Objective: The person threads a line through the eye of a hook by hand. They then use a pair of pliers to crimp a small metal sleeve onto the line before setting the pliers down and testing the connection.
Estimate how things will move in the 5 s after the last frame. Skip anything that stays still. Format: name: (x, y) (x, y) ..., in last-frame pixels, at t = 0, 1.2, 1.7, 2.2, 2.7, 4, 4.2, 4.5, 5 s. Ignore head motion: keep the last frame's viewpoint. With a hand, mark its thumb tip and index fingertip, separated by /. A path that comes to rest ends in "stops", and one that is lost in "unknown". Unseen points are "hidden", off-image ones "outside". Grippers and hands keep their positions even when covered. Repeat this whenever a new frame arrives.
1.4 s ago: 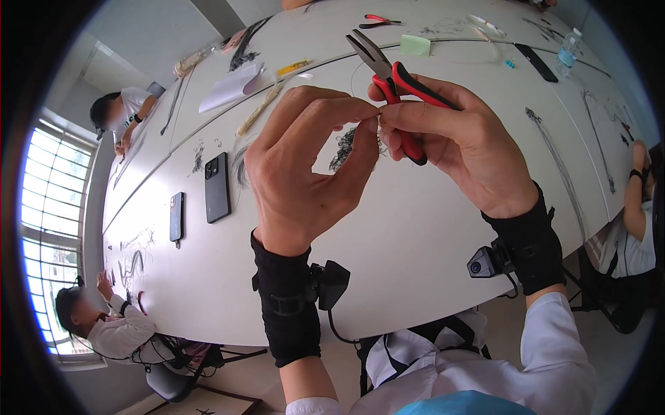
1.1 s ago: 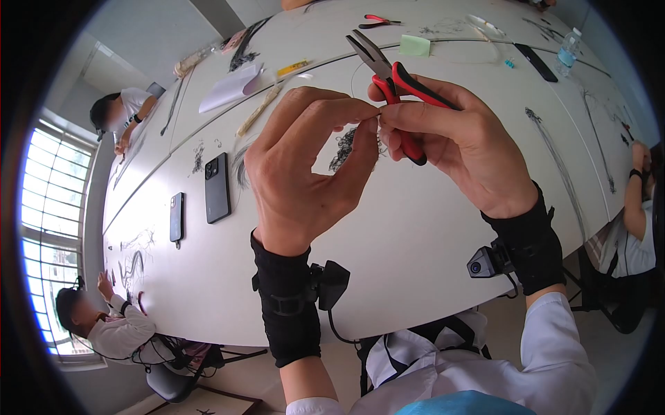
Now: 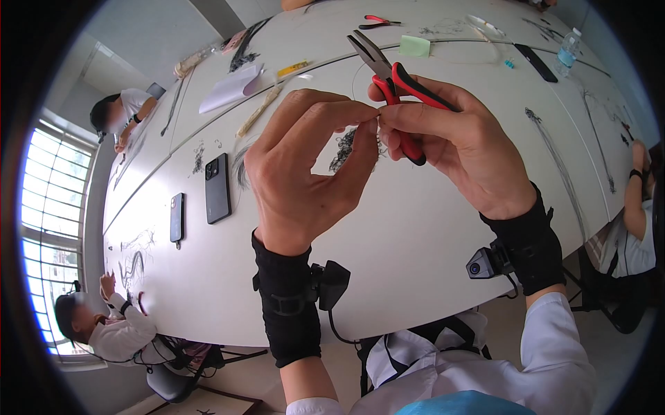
red and black pliers: (395, 88) (440, 63) (435, 82) (430, 93) (407, 151) (425, 227) stops
fishing hook with attached line: (379, 117) (388, 84) (387, 88) (389, 91) (303, 82) (347, 101) (380, 118) (384, 127) (397, 112)
left hand: (360, 126)/(367, 113) (349, 98)/(325, 70) (374, 101)/(382, 96) (376, 100)/(384, 90) (260, 84)/(272, 82) (328, 101)/(340, 82) (359, 112)/(367, 90) (366, 116)/(376, 91) (386, 119)/(386, 105)
right hand: (398, 112)/(372, 103) (403, 98)/(412, 45) (405, 105)/(419, 54) (406, 105)/(418, 57) (408, 169)/(409, 148) (419, 164)/(418, 115) (400, 130)/(386, 101) (399, 132)/(393, 119) (416, 122)/(408, 116)

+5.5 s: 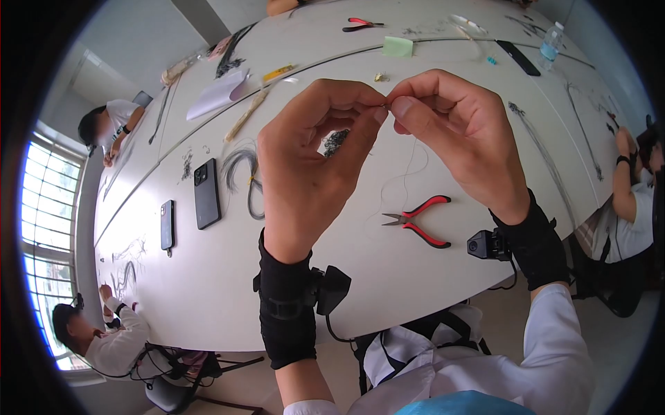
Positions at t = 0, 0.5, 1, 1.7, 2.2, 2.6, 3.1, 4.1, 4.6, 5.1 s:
fishing hook with attached line: (388, 106) (389, 107) (333, 80) (398, 119) (504, 134) (551, 147) hidden hidden hidden hidden
left hand: (376, 115)/(373, 100) (378, 116)/(374, 102) (312, 95)/(311, 86) (378, 128)/(373, 61) (181, 111)/(166, 67) (190, 116)/(185, 82) (194, 106)/(193, 80) (115, 172)/(119, 137) (179, 150)/(191, 143) (249, 187)/(249, 173)
right hand: (402, 109)/(391, 106) (402, 108)/(393, 111) (547, 108)/(538, 109) (422, 124)/(419, 111) unknown

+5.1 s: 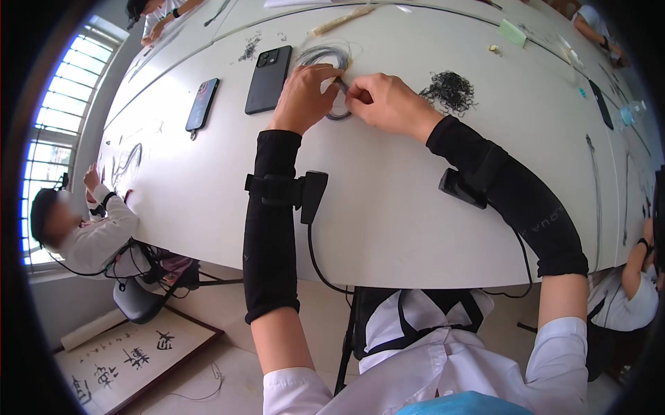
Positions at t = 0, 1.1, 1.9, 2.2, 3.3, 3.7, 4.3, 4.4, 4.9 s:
thin fishing line strand: (344, 85) (498, 45) (529, 58) (526, 56) (561, 113) (557, 111) (533, 118) (533, 125) (519, 126)
small black fishing hook: hidden hidden hidden hidden hidden (460, 70) (496, 46) (501, 45) (495, 52)
left hand: (336, 83)/(340, 69) (485, 29)/(494, 44) (523, 64)/(519, 68) (523, 70)/(517, 72) (454, 85)/(456, 84) (457, 70)/(453, 69) (493, 39)/(485, 43) (497, 38)/(490, 42) (491, 33)/(485, 38)
right hand: (351, 103)/(355, 103) (520, 46)/(516, 49) (537, 42)/(519, 44) (543, 42)/(519, 48) (581, 43)/(579, 55) (575, 42)/(572, 52) (526, 47)/(508, 51) (518, 50)/(502, 55) (504, 56)/(500, 60)

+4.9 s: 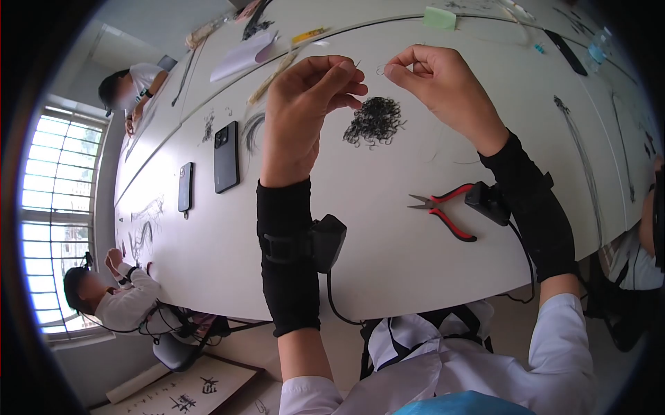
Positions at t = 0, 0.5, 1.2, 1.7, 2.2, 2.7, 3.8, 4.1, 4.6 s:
thin fishing line strand: (435, 140) (433, 139) (431, 139) (431, 138) (429, 115) (441, 135) (434, 141) (431, 144) (443, 130)
small black fishing hook: (381, 71) (373, 58) (377, 63) (368, 61) (349, 51) (371, 60) (382, 64) (379, 63) (379, 77)
left hand: (348, 64)/(354, 68) (357, 62)/(374, 68) (376, 70)/(375, 71) (364, 60)/(365, 65) (346, 50)/(349, 57) (363, 58)/(369, 68) (373, 66)/(383, 72) (371, 63)/(378, 70) (374, 73)/(373, 84)
right hand: (389, 71)/(395, 75) (383, 58)/(382, 62) (393, 59)/(383, 69) (402, 49)/(377, 56) (424, 70)/(421, 70) (403, 41)/(387, 59) (387, 79)/(387, 100) (386, 93)/(377, 113) (408, 70)/(394, 54)

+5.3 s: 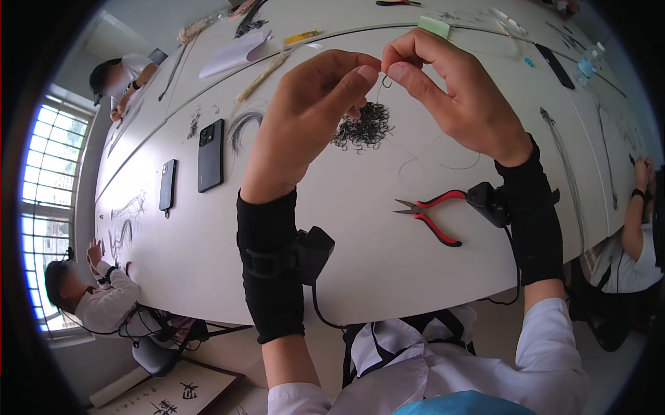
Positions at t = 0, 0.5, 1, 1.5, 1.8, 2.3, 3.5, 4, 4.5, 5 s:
thin fishing line strand: (410, 154) (421, 149) (333, 107) (384, 65) (416, 78) (406, 99) (421, 175) stops
small black fishing hook: (386, 81) (360, 48) (304, 23) (271, 66) (396, 105) (393, 94) (386, 87) stops
left hand: (375, 70)/(378, 76) (354, 53)/(362, 63) (297, 33)/(322, 41) (273, 71)/(278, 78) (381, 108)/(378, 103) (376, 101)/(377, 93) (374, 91)/(369, 85) (377, 93)/(372, 84) (378, 93)/(376, 81) (376, 92)/(371, 85)
right hand: (392, 73)/(391, 65) (397, 76)/(393, 63) (439, 26)/(390, 62) (513, 31)/(499, 23) (443, 70)/(421, 65) (418, 69)/(392, 56) (395, 84)/(401, 88) (394, 88)/(392, 95) (399, 82)/(393, 91) (399, 83)/(395, 91)

